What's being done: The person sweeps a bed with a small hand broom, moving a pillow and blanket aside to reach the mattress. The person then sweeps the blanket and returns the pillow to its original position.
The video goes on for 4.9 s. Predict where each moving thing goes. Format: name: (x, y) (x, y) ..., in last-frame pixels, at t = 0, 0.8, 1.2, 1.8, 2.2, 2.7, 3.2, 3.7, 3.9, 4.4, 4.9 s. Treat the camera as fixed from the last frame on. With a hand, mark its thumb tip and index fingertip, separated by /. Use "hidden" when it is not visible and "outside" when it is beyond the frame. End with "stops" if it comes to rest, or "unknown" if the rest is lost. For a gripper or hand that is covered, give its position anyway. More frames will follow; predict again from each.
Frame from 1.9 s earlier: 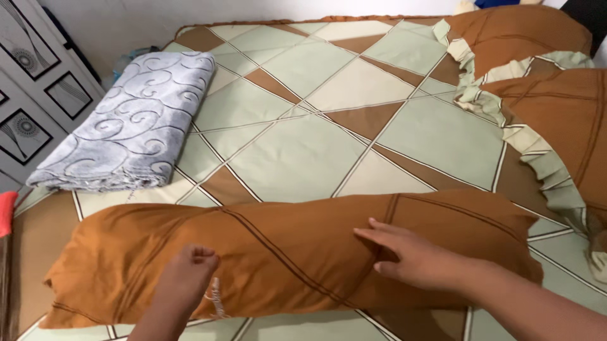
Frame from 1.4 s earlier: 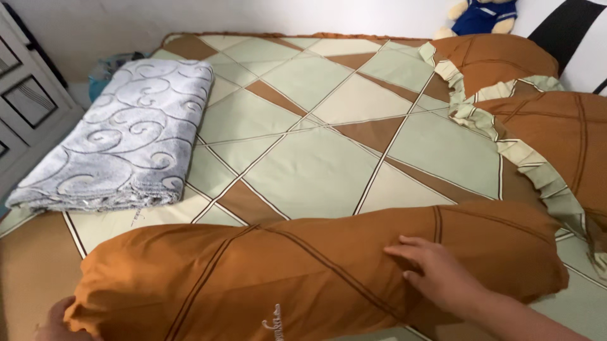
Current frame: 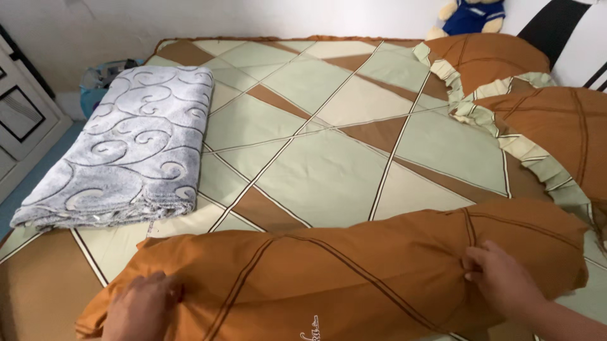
long orange-brown bolster pillow: (337, 282) (328, 279) (329, 284) (357, 277) (351, 266) (349, 271) (354, 268) (358, 183) (362, 158) (358, 186) (363, 196)
left hand: (171, 293)/(176, 289) (271, 303)/(263, 256) (284, 286)/(283, 275) (301, 285)/(289, 256) (228, 297)/(218, 272) (248, 298)/(249, 274) (252, 286)/(254, 269) (287, 146)/(285, 143) (287, 147)/(287, 141) (293, 187)/(294, 171) (298, 183)/(298, 177)
right hand: (470, 273)/(471, 265) (510, 272)/(488, 230) (502, 266)/(496, 251) (499, 237)/(496, 226) (487, 265)/(468, 227) (488, 270)/(466, 246) (484, 250)/(464, 244) (492, 139)/(488, 135) (494, 137)/(490, 130) (462, 173)/(450, 158) (454, 180)/(457, 175)

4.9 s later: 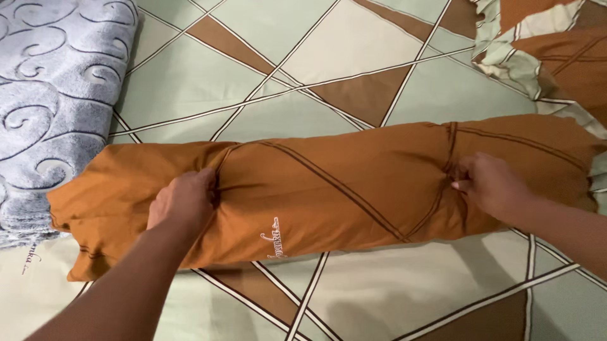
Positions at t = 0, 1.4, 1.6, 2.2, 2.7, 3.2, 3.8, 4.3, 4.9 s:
long orange-brown bolster pillow: (322, 194) (321, 49) stops
left hand: (207, 193)/(211, 182) (207, 156)/(209, 139) (202, 180)/(204, 158) (122, 321)/(130, 279) outside outside outside outside outside
right hand: (455, 184)/(461, 176) (478, 134)/(469, 138) (487, 164)/(478, 167) (501, 263)/(492, 236) outside outside unknown

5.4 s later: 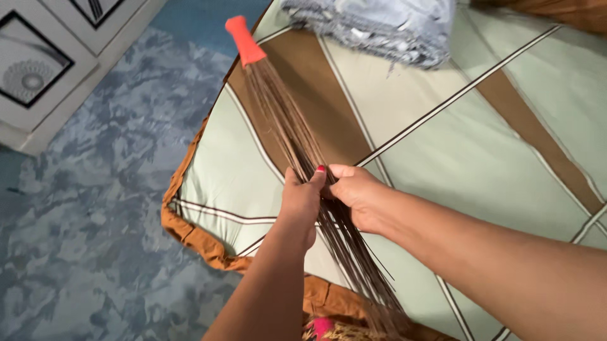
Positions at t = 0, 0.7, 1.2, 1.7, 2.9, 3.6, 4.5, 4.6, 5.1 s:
stick hand broom with red handle: (308, 166) outside outside outside hidden outside outside outside outside
left hand: (320, 171)/(313, 168) (533, 82)/(554, 39) outside unknown
right hand: (321, 188)/(309, 178) (584, 128)/(565, 85) outside outside outside outside outside outside outside

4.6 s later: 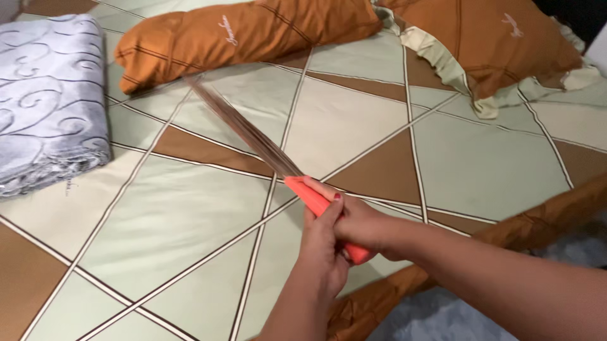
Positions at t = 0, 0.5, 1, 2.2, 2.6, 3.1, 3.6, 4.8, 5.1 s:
stick hand broom with red handle: (270, 156) (323, 116) (266, 164) (201, 190) (290, 156) (251, 228) (244, 145) (278, 172) (270, 194)
left hand: (334, 193)/(327, 191) (315, 156)/(336, 165) (335, 211)/(336, 208) (194, 216)/(254, 202) (228, 194)/(293, 190) (214, 254)/(269, 247) (186, 220)/(249, 187) (208, 211)/(268, 198) (210, 245)/(267, 233)
right hand: (328, 232)/(305, 178) (315, 175)/(326, 147) (332, 232)/(312, 191) (280, 261)/(252, 205) (307, 239)/(310, 183) (327, 312)/(296, 248) (310, 245)/(297, 206) (301, 261)/(295, 199) (304, 275)/(287, 215)

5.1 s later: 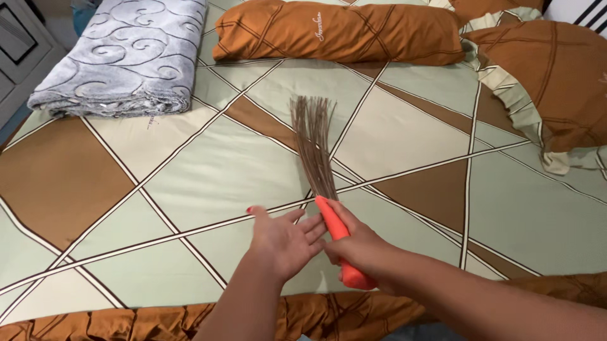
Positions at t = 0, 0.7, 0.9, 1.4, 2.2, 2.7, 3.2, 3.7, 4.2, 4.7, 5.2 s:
stick hand broom with red handle: (319, 175) (286, 191) (227, 230) (139, 182) (62, 263) (66, 189) outside (76, 49) outside outside (5, 162)
left hand: (252, 205)/(300, 213) (279, 185)/(296, 194) (250, 235)/(259, 242) (121, 191)/(167, 179) (125, 239)/(143, 250) (89, 185)/(105, 189) (36, 89)/(99, 96) (74, 76)/(151, 99) (4, 112)/(72, 127) (41, 160)/(80, 181) (59, 191)/(87, 203)
right hand: (331, 256)/(326, 200) (326, 283)/(317, 210) (314, 310)/(265, 247) (199, 257)/(189, 188) (198, 285)/(143, 258) (146, 248)/(121, 207) (53, 157)/(67, 98) (79, 135)/(111, 97) outside/(23, 124) outside outside

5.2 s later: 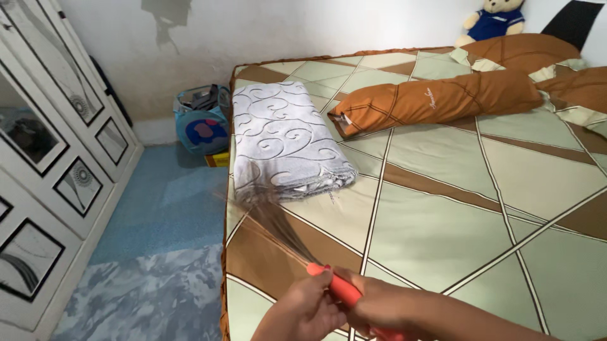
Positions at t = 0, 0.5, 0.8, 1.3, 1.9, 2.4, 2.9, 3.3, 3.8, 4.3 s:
stick hand broom with red handle: (297, 248) (347, 207) (285, 248) (345, 162) (314, 149) (227, 149) (199, 152) (225, 144) (279, 119) (257, 129)
left hand: (327, 269)/(347, 276) (361, 230)/(385, 241) (349, 246)/(378, 259) (323, 180)/(376, 185) (272, 168)/(332, 176) (192, 162)/(257, 177) (169, 169)/(230, 182) (193, 156)/(245, 175) (230, 144)/(263, 161) (228, 156)/(261, 170)
right hand: (334, 305)/(313, 263) (378, 282)/(360, 240) (407, 327)/(353, 272) (389, 220)/(368, 189) (364, 168)/(336, 195) (247, 179)/(245, 183) (189, 207)/(217, 179) (213, 186)/(235, 167) (261, 168)/(283, 148) (250, 184)/(271, 151)

